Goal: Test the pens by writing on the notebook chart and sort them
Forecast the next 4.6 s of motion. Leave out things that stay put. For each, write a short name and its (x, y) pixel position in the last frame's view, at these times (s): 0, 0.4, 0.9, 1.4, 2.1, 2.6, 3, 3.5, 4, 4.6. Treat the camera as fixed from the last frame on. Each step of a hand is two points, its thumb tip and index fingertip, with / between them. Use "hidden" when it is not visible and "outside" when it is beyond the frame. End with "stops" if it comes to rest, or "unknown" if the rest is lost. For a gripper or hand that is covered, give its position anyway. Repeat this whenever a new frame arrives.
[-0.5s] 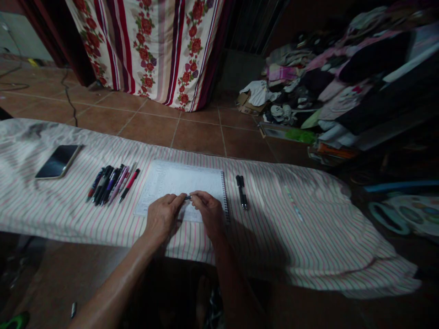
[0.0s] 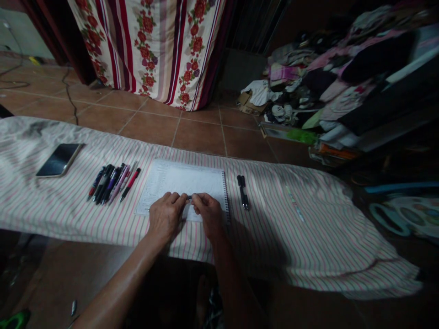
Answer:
small pen tip cone: (191, 197) (190, 198) (191, 197) (191, 198) (194, 196) (195, 196) (201, 192) (213, 195) (214, 196) hidden
right hand: (193, 194)/(193, 201) (193, 197)/(192, 197) (193, 194)/(193, 199) (193, 196)/(193, 199) (195, 196)/(193, 193) (198, 193)/(195, 193) (204, 191)/(201, 190) (213, 196)/(210, 196) (213, 197)/(210, 193) (200, 195)/(197, 194)

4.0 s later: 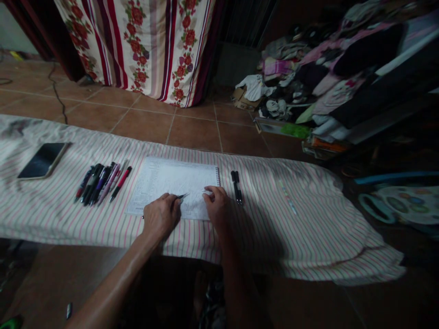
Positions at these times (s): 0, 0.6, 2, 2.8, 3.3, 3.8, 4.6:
black pen: (167, 204) (168, 203) (147, 201) (158, 202) (162, 203) (164, 204) (167, 199)
thin ink refill: (185, 195) (188, 194) (191, 185) (182, 189) stops
left hand: (179, 200)/(176, 203) (179, 200)/(178, 202) (155, 201)/(156, 198) (167, 202)/(169, 198) (169, 203)/(171, 198) (170, 205)/(173, 202) (168, 202)/(168, 196)
right hand: (206, 194)/(204, 190) (193, 192)/(190, 191) (207, 184)/(207, 186) (192, 192)/(191, 190) (181, 198)/(178, 194) (181, 199)/(178, 201) (189, 196)/(186, 196)

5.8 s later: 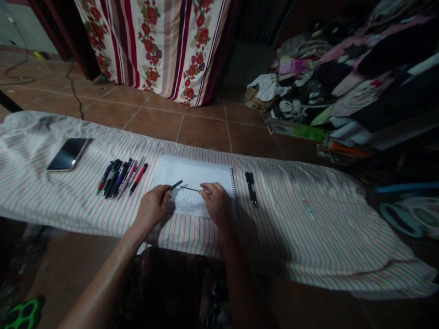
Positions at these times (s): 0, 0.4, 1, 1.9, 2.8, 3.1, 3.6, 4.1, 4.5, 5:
black pen: (170, 189) (168, 189) (169, 189) (184, 196) (186, 197) (186, 198) (186, 198) (187, 198) (187, 197) (184, 195)
thin ink refill: (196, 190) (196, 190) (202, 182) (232, 181) (232, 182) (232, 182) (232, 183) (232, 183) (219, 184) (198, 186)
left hand: (170, 192)/(172, 189) (169, 192)/(172, 188) (169, 191)/(172, 188) (187, 198)/(191, 195) (189, 199)/(193, 196) (188, 199)/(193, 197) (189, 200)/(193, 198) (190, 200)/(195, 194) (192, 200)/(196, 195) (190, 197)/(191, 194)
right hand: (199, 191)/(198, 186) (197, 191)/(197, 193) (208, 185)/(201, 180) (237, 178)/(230, 178) (237, 179)/(231, 179) (237, 180)/(230, 180) (237, 180)/(232, 180) (238, 180)/(231, 179) (224, 181)/(216, 179) (212, 187)/(210, 182)

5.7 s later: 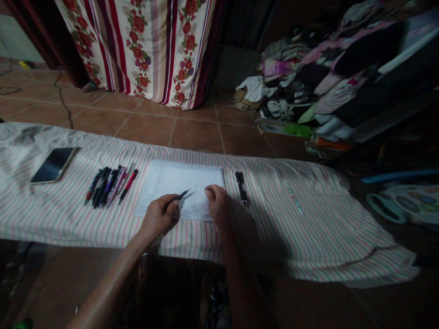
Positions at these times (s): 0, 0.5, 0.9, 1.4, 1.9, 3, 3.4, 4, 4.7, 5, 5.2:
small pen tip cone: (208, 191) (200, 188) (199, 190) (197, 191) (198, 191) (195, 192) stops
left hand: (178, 202)/(179, 198) (183, 202)/(185, 198) (185, 204)/(188, 199) (184, 203)/(188, 199) (184, 203)/(187, 198) (183, 203)/(187, 199) (183, 202)/(188, 199) (186, 203)/(190, 200) stops
right hand: (207, 191)/(204, 190) (205, 186)/(203, 184) (204, 186)/(201, 186) (200, 188)/(197, 188) (203, 186)/(200, 187) (197, 190)/(195, 188) (194, 192)/(194, 192) (194, 190)/(194, 189) (192, 191)/(194, 194) stops

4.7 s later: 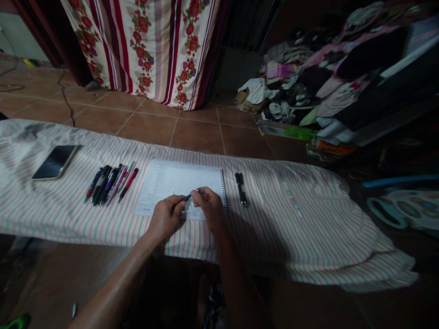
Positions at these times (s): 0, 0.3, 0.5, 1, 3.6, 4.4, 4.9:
black pen: (180, 202) (181, 202) (180, 202) (179, 202) (186, 156) stops
left hand: (184, 203)/(188, 201) (185, 202)/(188, 201) (185, 203)/(189, 203) (182, 203)/(187, 200) (161, 204)/(168, 201) stops
right hand: (192, 191)/(193, 194) (194, 191)/(191, 190) (191, 191)/(191, 193) (191, 191)/(189, 191) (180, 159)/(178, 165) stops

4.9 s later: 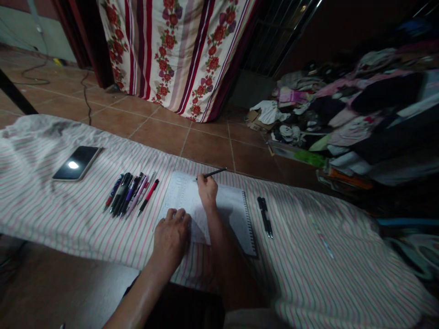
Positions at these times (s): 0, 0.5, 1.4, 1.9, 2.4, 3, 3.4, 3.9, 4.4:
black pen: (211, 174) (252, 196) (326, 235) (336, 243) stops
red pen with black grip: (148, 196) (148, 196) (148, 196) (148, 196) (152, 195) (185, 204) (200, 211) (207, 219) (208, 223)
left hand: (184, 226)/(191, 221) (184, 229)/(190, 219) (182, 229)/(190, 219) (172, 215)/(177, 210) (147, 205)/(147, 201) (194, 208)/(193, 206) (211, 218)/(212, 231) (207, 227)/(211, 217) (212, 229)/(211, 227)

